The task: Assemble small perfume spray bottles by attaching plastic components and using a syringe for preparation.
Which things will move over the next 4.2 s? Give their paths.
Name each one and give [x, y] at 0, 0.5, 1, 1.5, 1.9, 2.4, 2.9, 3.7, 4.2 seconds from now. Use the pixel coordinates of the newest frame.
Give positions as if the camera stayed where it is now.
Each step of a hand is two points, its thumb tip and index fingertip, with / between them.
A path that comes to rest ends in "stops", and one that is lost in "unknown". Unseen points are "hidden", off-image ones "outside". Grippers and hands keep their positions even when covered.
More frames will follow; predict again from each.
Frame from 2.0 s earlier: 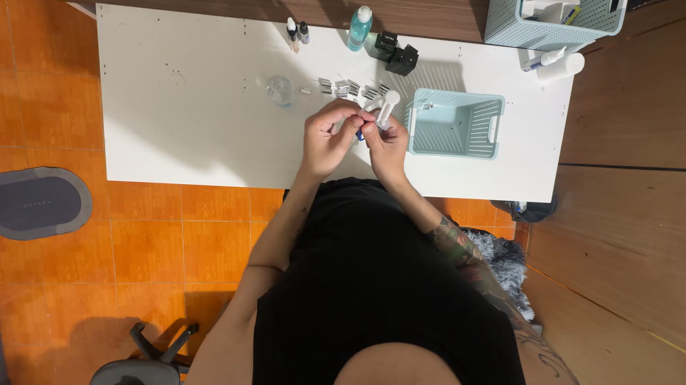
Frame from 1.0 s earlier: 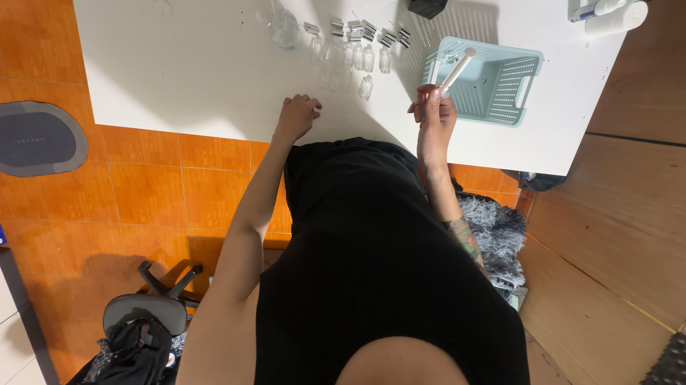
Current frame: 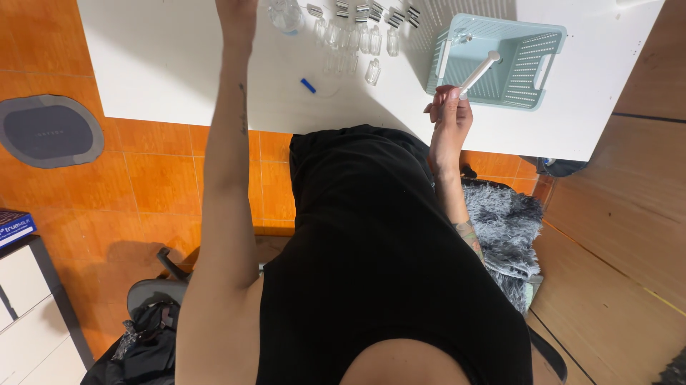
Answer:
clear plastic syringe with white plunger: [468, 81] [460, 79] [461, 77] [464, 73] [485, 90] [493, 127] [496, 102] [550, 78] [546, 75]
small clear glass perfume bottle: [372, 72] [372, 72] [372, 72] [372, 72] [376, 68] [381, 77] [416, 95] [543, 87] [627, 132]
left hand: outside outside/[268, 12] [272, 46]/[280, 42] [309, 99]/[307, 86] [386, 79]/[369, 65] [392, 85]/[382, 76] [397, 89]/[386, 83] [428, 73]/[417, 60] [444, 74]/[435, 56]
right hand: [456, 89]/[436, 92] [447, 88]/[428, 90] [449, 87]/[428, 89] [453, 88]/[437, 81] [491, 95]/[465, 84] [482, 127]/[485, 109] [482, 110]/[490, 82] [651, 90]/[532, 58] [678, 90]/[523, 54]

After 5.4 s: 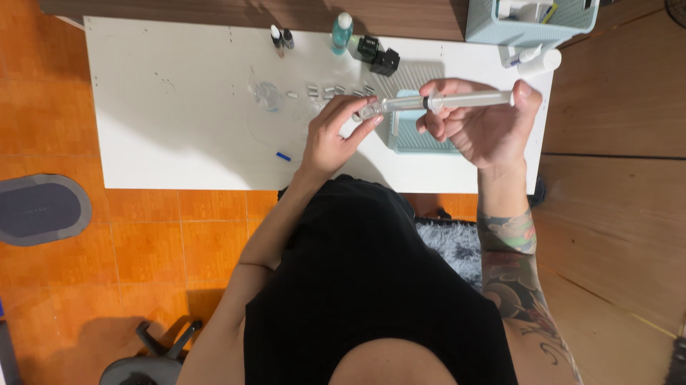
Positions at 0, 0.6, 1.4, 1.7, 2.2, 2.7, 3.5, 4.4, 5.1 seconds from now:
clear plastic syringe with white plunger: [444, 102] [451, 98] [442, 96] [441, 95] [433, 101] [429, 106] [438, 106] [443, 104] [447, 103]
small clear glass perfume bottle: [367, 111] [368, 105] [347, 127] [355, 132] [340, 146] [331, 148] [360, 150] [360, 130] [391, 129]
right hand: [533, 85]/[427, 85] [532, 75]/[431, 91] [531, 69]/[430, 80] [527, 70]/[429, 78] [513, 71]/[420, 83] [509, 80]/[415, 93] [521, 75]/[423, 90] [530, 79]/[429, 89] [526, 70]/[435, 95]

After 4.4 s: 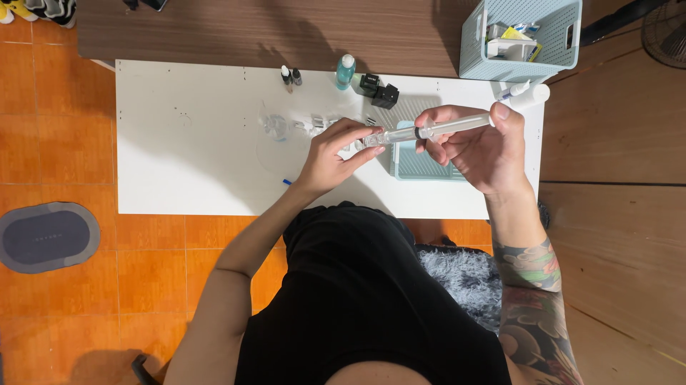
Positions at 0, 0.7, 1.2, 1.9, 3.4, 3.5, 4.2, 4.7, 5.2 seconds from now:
clear plastic syringe with white plunger: [435, 130] [438, 129] [444, 123] [450, 119] [436, 143] [436, 144] [428, 157] [420, 156] [417, 155]
small clear glass perfume bottle: [359, 144] [390, 146] [317, 163] [271, 178] [425, 154] [426, 157] [420, 195] [377, 187] [344, 155]
left hand: [380, 148]/[383, 128] [382, 146]/[381, 126] [387, 146]/[387, 125] [387, 144]/[387, 123] [388, 157]/[386, 138] [387, 158]/[386, 140] [386, 168]/[386, 150] [382, 166]/[381, 148] [359, 159]/[358, 149]
right hand: [509, 109]/[423, 119] [503, 101]/[427, 123] [505, 99]/[447, 117] [514, 90]/[457, 107] [492, 121]/[434, 136] [492, 124]/[432, 138] [480, 139]/[431, 147] [465, 144]/[422, 137] [458, 148]/[412, 142]

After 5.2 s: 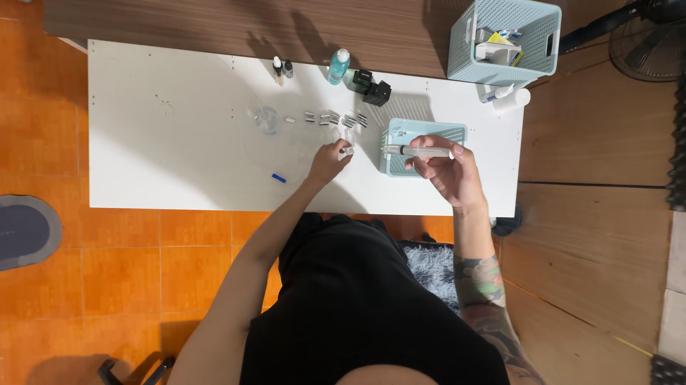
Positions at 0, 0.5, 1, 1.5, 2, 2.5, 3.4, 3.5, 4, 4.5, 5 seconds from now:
clear plastic syringe with white plunger: [420, 152] [395, 156] [339, 137] [265, 110] [270, 111] [269, 115] [270, 121] [269, 123] [269, 124] [272, 127] [374, 154]
small clear glass perfume bottle: [345, 151] [335, 157] [325, 157] stops
left hand: [352, 156]/[351, 146] [341, 164]/[341, 155] [340, 169]/[331, 146] [265, 215]/[257, 205] [268, 267]/[262, 262] [264, 252]/[264, 248] [267, 243]/[262, 240] [266, 239]/[261, 235] [267, 235]/[263, 231] [266, 229]/[262, 229] [312, 185]/[308, 177]
right hand: [461, 145]/[414, 139] [448, 152]/[408, 151] [386, 119]/[354, 123] [286, 86]/[267, 97] [275, 97]/[260, 105] [275, 98]/[263, 112] [277, 103]/[265, 106] [277, 104]/[265, 106] [274, 104]/[264, 106] [276, 107]/[267, 107] [369, 163]/[361, 155]

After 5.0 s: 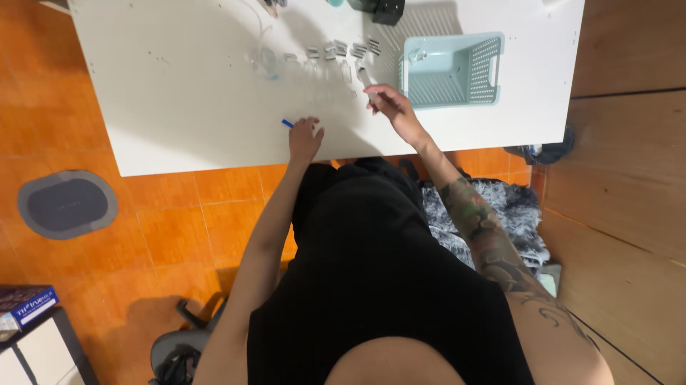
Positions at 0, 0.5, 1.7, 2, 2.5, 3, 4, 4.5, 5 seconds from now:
clear plastic syringe with white plunger: [368, 84] [377, 100] [380, 106] stops
small clear glass perfume bottle: [325, 97] [325, 97] [343, 83] [345, 84] [349, 91] [384, 92] [393, 96] [435, 57] [448, 62]
silver spray pump with dip tube: [374, 43] [374, 43] [374, 59] [378, 82] [407, 76] [428, 48] [399, 72] [412, 55] [424, 62]
left hand: [322, 130]/[316, 122] [350, 109]/[341, 93] [351, 99]/[347, 90] [349, 99]/[343, 92] [354, 97]/[344, 86] [380, 85]/[367, 72] [398, 83]/[390, 61] [407, 74]/[399, 58] [411, 79]/[406, 61]
right hand: [373, 98]/[364, 89] [368, 118]/[367, 107] [371, 64]/[375, 63] [375, 83]/[379, 81] [399, 82]/[404, 70] [422, 56]/[435, 32] [395, 82]/[398, 56] [421, 68]/[434, 7] [416, 80]/[421, 35]

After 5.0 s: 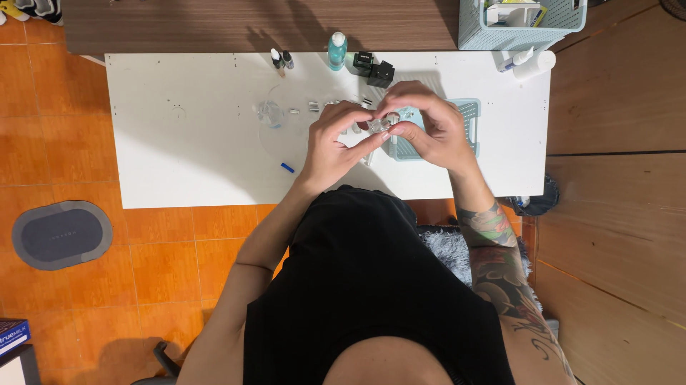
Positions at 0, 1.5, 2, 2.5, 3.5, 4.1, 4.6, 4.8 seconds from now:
small clear glass perfume bottle: [376, 126] [377, 127] [395, 121] [430, 113] [412, 114] stops
silver spray pump with dip tube: [391, 120] [394, 121] [422, 115] [449, 114] [417, 115] stops
left hand: [384, 133]/[379, 118] [387, 134]/[381, 121] [404, 125]/[400, 111] [429, 131]/[425, 96] [312, 145]/[301, 126] [312, 161]/[307, 153] [311, 164]/[305, 165] [303, 163]/[301, 162]
right hand: [386, 134]/[388, 99] [386, 130]/[385, 120] [405, 133]/[409, 99] [437, 119]/[438, 104] [415, 120]/[415, 120] [415, 122]/[426, 115] [357, 161]/[374, 150] [362, 153]/[382, 151]

